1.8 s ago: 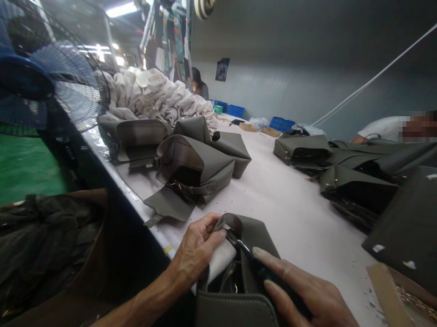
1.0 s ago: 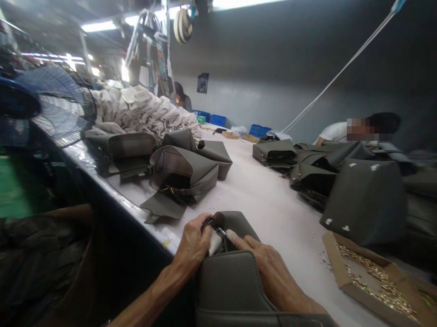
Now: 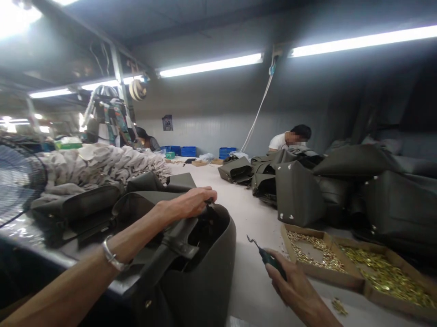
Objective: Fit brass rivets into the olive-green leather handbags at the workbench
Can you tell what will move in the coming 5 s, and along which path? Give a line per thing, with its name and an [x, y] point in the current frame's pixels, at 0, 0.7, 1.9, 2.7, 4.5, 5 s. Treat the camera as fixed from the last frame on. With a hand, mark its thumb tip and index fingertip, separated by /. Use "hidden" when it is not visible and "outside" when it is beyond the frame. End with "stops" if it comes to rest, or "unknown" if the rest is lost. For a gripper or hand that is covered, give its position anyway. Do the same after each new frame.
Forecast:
olive-green leather handbag: [191, 268] [202, 312] outside outside hidden hidden
green-handled hand tool: [269, 260] [249, 269] stops
left hand: [201, 205]/[214, 207] [214, 233]/[227, 224] [197, 260]/[185, 273] [194, 259]/[190, 273] unknown
right hand: [267, 262]/[262, 254] [220, 265]/[224, 237] [211, 280]/[202, 258] [217, 278]/[203, 255] unknown

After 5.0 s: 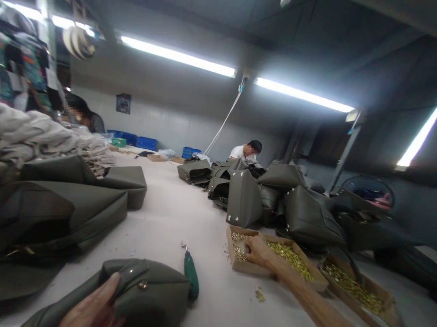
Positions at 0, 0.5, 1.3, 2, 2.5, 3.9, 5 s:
olive-green leather handbag: hidden [132, 314] outside outside outside outside outside
small brass rivet: hidden hidden [131, 263] [119, 264] [115, 269] [113, 272] [115, 268]
right hand: [242, 242]/[248, 248] [220, 275]/[215, 276] [133, 263]/[139, 267] [121, 267]/[125, 269] [117, 265]/[120, 274] [114, 269]/[126, 270] [121, 267]/[123, 276]

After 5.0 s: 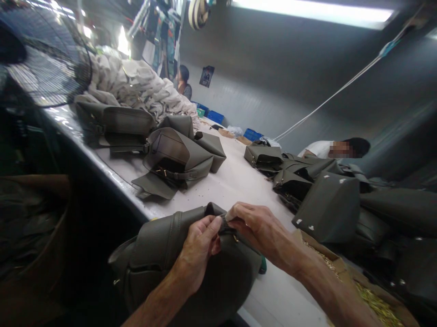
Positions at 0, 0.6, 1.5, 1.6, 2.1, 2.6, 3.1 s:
olive-green leather handbag: [188, 263] [180, 264] [181, 263] [180, 265] [178, 268] stops
left hand: [227, 216]/[225, 227] [228, 214]/[224, 226] [225, 210]/[225, 221] stops
right hand: [231, 221]/[233, 229] [237, 220]/[236, 223] [232, 216]/[236, 224] [232, 214]/[238, 223] [225, 213]/[235, 217] [231, 217]/[238, 222] [225, 210]/[245, 218]

